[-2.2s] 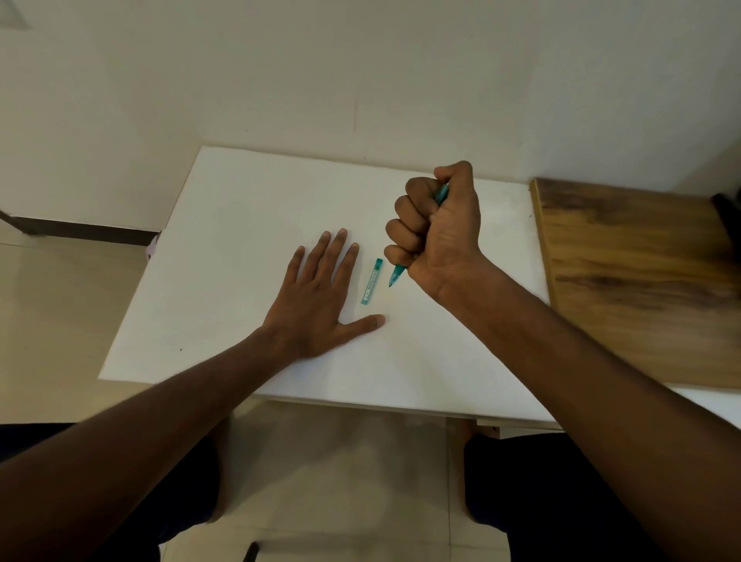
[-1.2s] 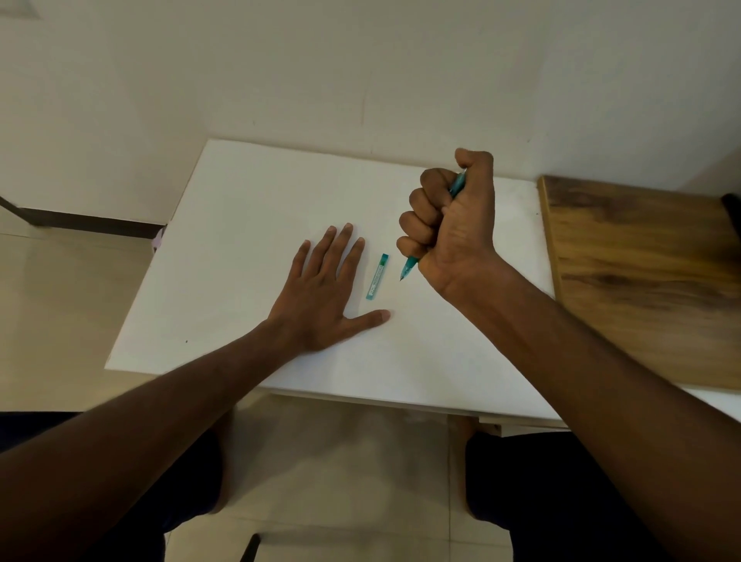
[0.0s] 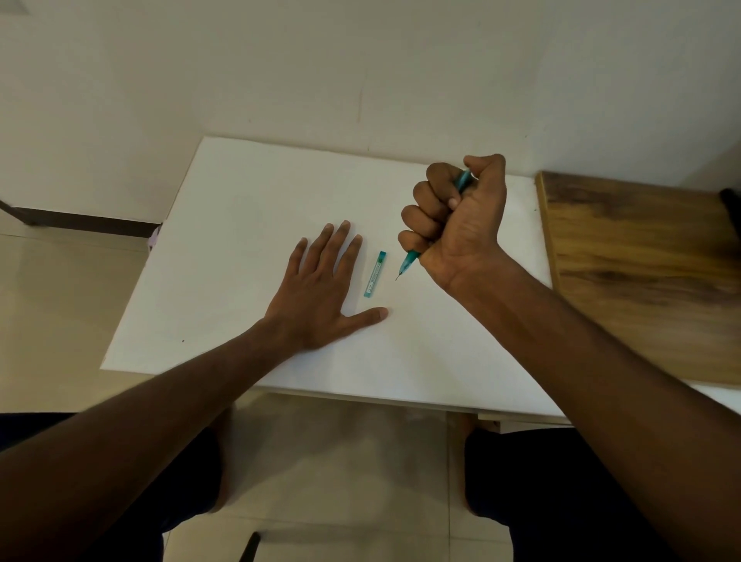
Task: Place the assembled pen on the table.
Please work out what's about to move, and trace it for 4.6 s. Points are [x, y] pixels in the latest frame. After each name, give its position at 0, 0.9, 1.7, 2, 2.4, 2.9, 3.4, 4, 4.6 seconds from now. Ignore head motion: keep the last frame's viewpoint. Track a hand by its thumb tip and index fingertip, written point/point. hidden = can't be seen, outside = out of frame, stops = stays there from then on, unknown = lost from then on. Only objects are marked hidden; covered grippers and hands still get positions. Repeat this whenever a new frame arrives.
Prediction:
teal mechanical pencil: [435, 221] [464, 209] [474, 201] [477, 201] [479, 189] [469, 195] [494, 204] [469, 216] [416, 272]
left hand: [386, 309]/[357, 234] [324, 221]/[413, 247] [333, 227]/[419, 245] [336, 229]/[424, 246] [337, 227]/[433, 242] [314, 226]/[412, 259] [311, 222]/[426, 273] [357, 234]/[387, 269] [376, 290]/[386, 239]
right hand: [458, 166]/[459, 209] [501, 160]/[482, 196] [509, 155]/[494, 188] [518, 154]/[497, 187] [521, 141]/[493, 172] [516, 129]/[478, 179] [559, 127]/[514, 189] [464, 174]/[460, 194] [404, 251]/[413, 260]

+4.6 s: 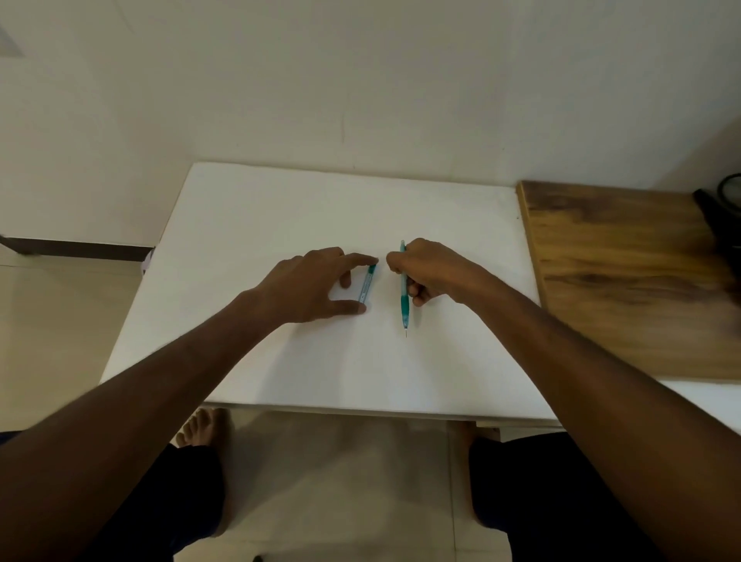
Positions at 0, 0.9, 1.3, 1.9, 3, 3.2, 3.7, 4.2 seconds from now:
teal mechanical pencil: [404, 284] [389, 281] [388, 282] [387, 280] [414, 222] [415, 226] [423, 221] [426, 218]
left hand: [366, 303]/[373, 253] [362, 298]/[358, 247] [365, 301]/[361, 249] [370, 297]/[362, 245] [356, 245]/[374, 265] [361, 241]/[389, 274] [350, 235]/[389, 269] [345, 230]/[392, 271]
right hand: [392, 264]/[401, 273] [381, 272]/[395, 256] [378, 270]/[395, 276] [375, 267]/[396, 274] [429, 171]/[419, 209] [431, 177]/[431, 216] [442, 172]/[442, 211] [445, 170]/[443, 207]

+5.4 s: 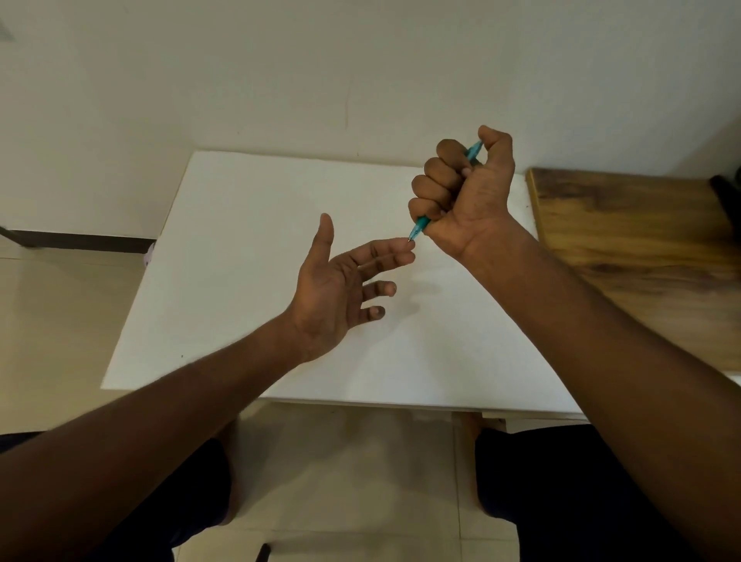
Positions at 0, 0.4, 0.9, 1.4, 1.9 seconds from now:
teal mechanical pencil: [446, 190] [444, 178] [400, 235] [390, 274] [388, 277]
left hand: [330, 218]/[409, 251] [332, 222]/[404, 247] [354, 254]/[353, 258] [356, 276]/[356, 250] [351, 273]/[348, 244]
right hand: [471, 138]/[464, 179] [482, 119]/[455, 163] [389, 217]/[395, 221] [378, 255]/[399, 255] [372, 257]/[399, 263]

